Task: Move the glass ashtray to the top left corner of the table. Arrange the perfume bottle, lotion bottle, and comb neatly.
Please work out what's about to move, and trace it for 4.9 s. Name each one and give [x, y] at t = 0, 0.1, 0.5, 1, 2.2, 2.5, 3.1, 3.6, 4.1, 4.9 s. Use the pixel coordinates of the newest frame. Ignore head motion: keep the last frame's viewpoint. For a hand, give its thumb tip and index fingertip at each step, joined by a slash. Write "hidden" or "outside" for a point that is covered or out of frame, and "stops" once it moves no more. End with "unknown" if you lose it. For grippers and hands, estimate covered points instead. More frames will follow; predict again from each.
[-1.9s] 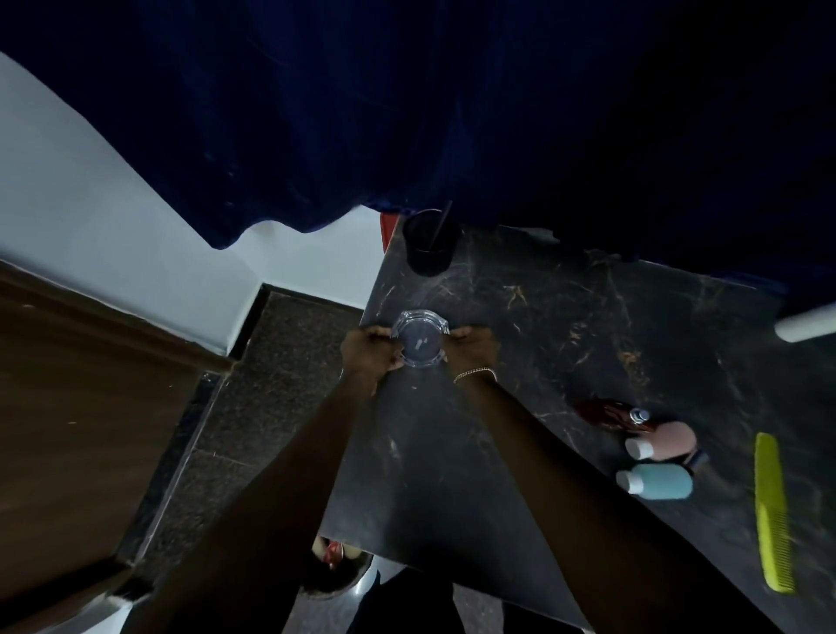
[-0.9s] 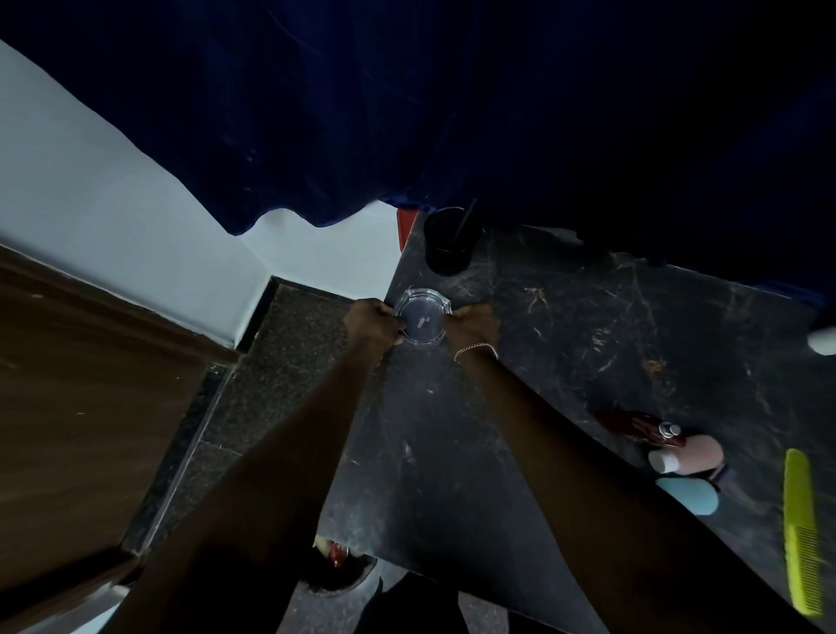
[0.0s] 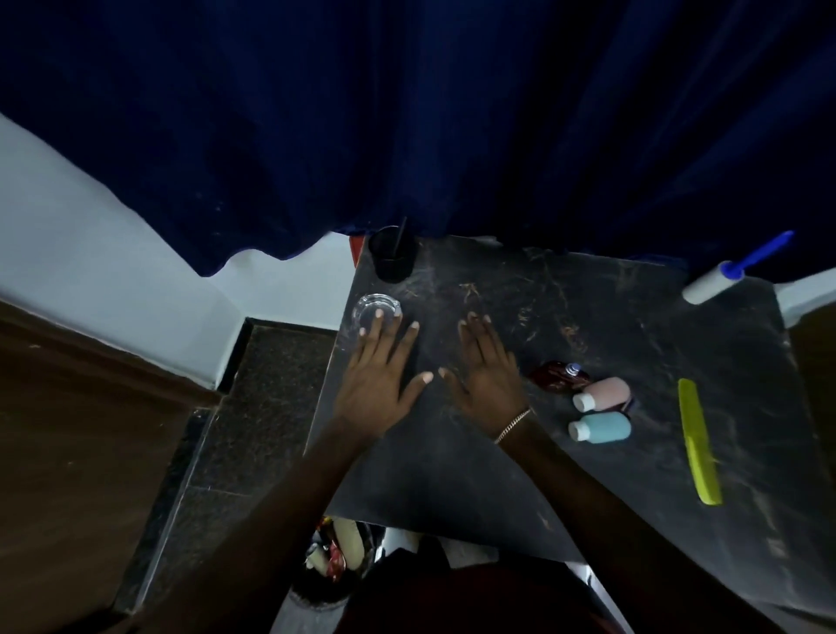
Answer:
red glass perfume bottle: [559, 376] [559, 376] [559, 376] [553, 377] [564, 395] [573, 393] [609, 402] [613, 404] [586, 400] [503, 392]
silver perfume cap with red top: [628, 405] [628, 405] [628, 405] [628, 405] [632, 406] [642, 398] [666, 376] [647, 368] [618, 372] [517, 349]
left hand: [426, 371]/[409, 320] [448, 381]/[434, 329] [562, 411]/[524, 344] [598, 400]/[534, 369] [619, 415]/[564, 370] [627, 414]/[571, 365] [659, 435]/[606, 382] [663, 439]/[611, 387] [632, 432]/[584, 385] [497, 392]/[498, 375]
right hand: [444, 369]/[468, 324] [468, 387]/[493, 342] [586, 409]/[612, 377] [646, 427]/[670, 398] [648, 400]/[645, 417] [640, 399]/[641, 410] [681, 372]/[678, 371] [655, 372]/[657, 361] [618, 378]/[619, 366] [514, 401]/[514, 384]

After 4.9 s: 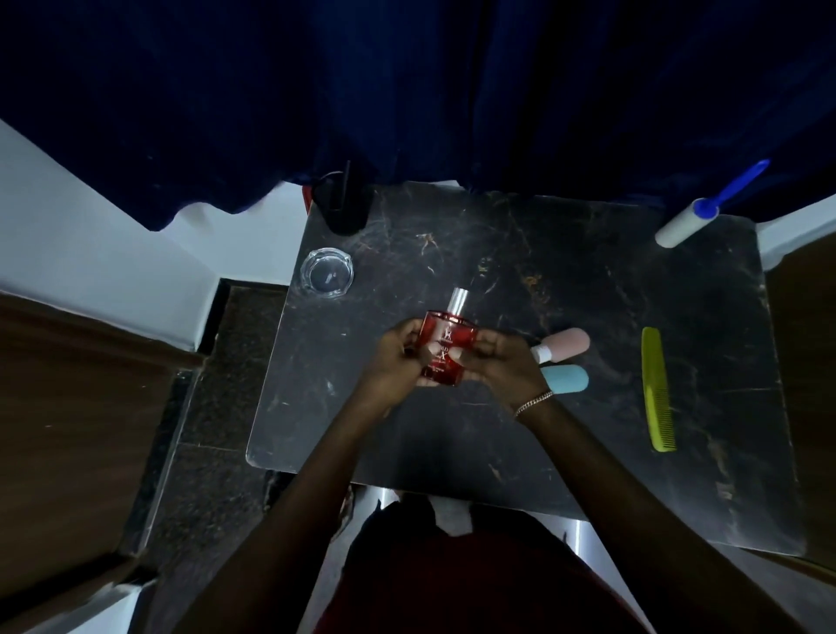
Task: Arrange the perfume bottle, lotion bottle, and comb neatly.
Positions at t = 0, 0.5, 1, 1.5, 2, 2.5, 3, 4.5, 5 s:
red glass perfume bottle: [445, 346] [405, 249] [401, 212] stops
silver perfume cap with red top: [457, 301] [404, 220] [399, 190] stops
light blue lotion bottle: [563, 379] [563, 379] [563, 379] [563, 379] [563, 379] [563, 379] [563, 380] [441, 294] [407, 255]
left hand: [437, 346]/[438, 329] [395, 251]/[391, 237] [390, 220]/[384, 205] [392, 218]/[384, 204] [410, 256]/[394, 237] [484, 339]/[466, 310] [545, 389]/[528, 371] [436, 320]/[431, 309] [400, 274]/[400, 258]
right hand: [453, 355]/[457, 338] [412, 259]/[417, 237] [408, 222]/[409, 200] [407, 221]/[413, 190] [429, 260]/[454, 218] [530, 362]/[551, 334] [570, 391]/[581, 384] [433, 317]/[441, 297] [404, 268]/[415, 249]

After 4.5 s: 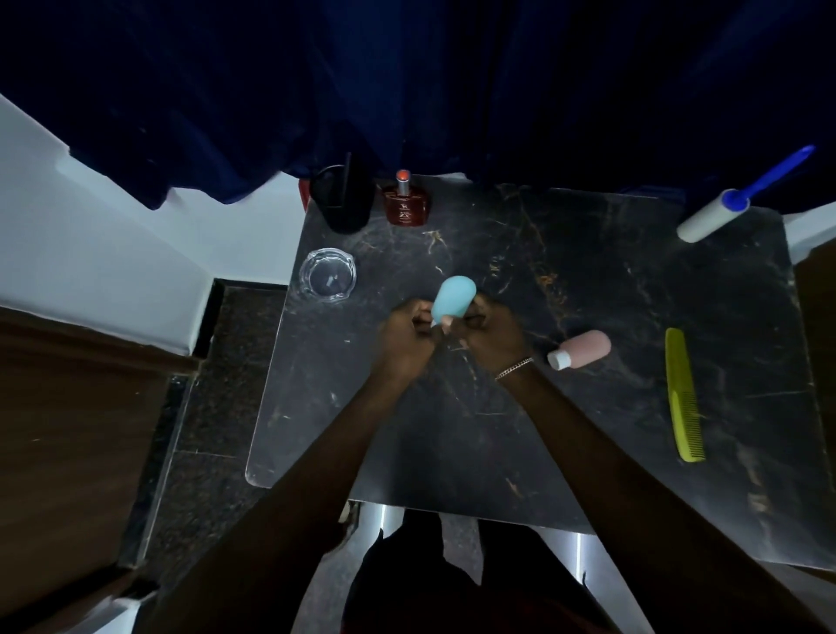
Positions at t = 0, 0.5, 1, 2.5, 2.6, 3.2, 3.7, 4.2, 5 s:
light blue lotion bottle: [453, 298] [414, 255] [406, 251] stops
pink lotion bottle: [581, 349] [581, 349] [581, 349] [587, 349] [588, 348] [551, 352] [447, 318] [395, 297] [394, 304]
left hand: [448, 326]/[442, 315] [407, 276]/[406, 259] [402, 272]/[396, 253] [555, 345]/[554, 337] [561, 347]/[560, 339] [534, 370]/[532, 350] [435, 338]/[437, 328] [385, 313]/[381, 294] [382, 319]/[382, 300]
right hand: [445, 323]/[453, 302] [411, 269]/[422, 248] [403, 265]/[413, 242] [593, 367]/[596, 358] [592, 363]/[594, 356] [553, 370]/[551, 361] [447, 341]/[454, 328] [401, 312]/[402, 294] [397, 320]/[402, 295]

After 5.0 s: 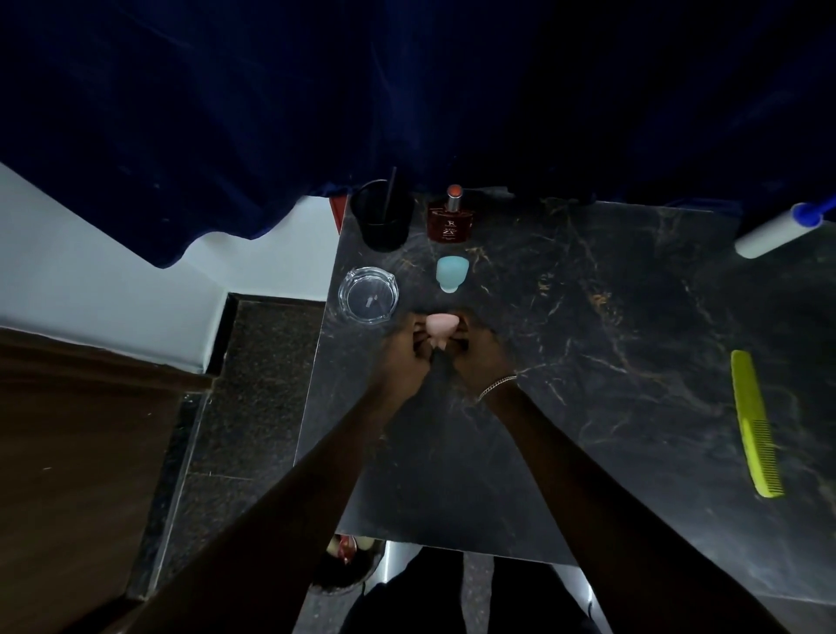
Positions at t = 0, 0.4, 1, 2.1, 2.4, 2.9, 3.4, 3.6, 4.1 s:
yellow-green comb: [755, 424] [755, 424] [755, 424] [747, 408] [734, 391] [585, 343] [508, 293] [507, 283] [509, 285]
left hand: [428, 343]/[428, 322] [430, 369]/[417, 343] [568, 436]/[560, 390] [743, 459]/[728, 423] [728, 435]/[703, 401] [590, 371]/[585, 352] [514, 311]/[503, 300] [512, 309]/[506, 306] [520, 312]/[511, 309]
right hand: [446, 345]/[449, 317] [462, 364]/[480, 333] [617, 439]/[634, 404] [743, 444]/[768, 428] [748, 439]/[744, 431] [592, 374]/[605, 359] [517, 319]/[522, 309] [517, 312]/[519, 303] [517, 309]/[519, 303]

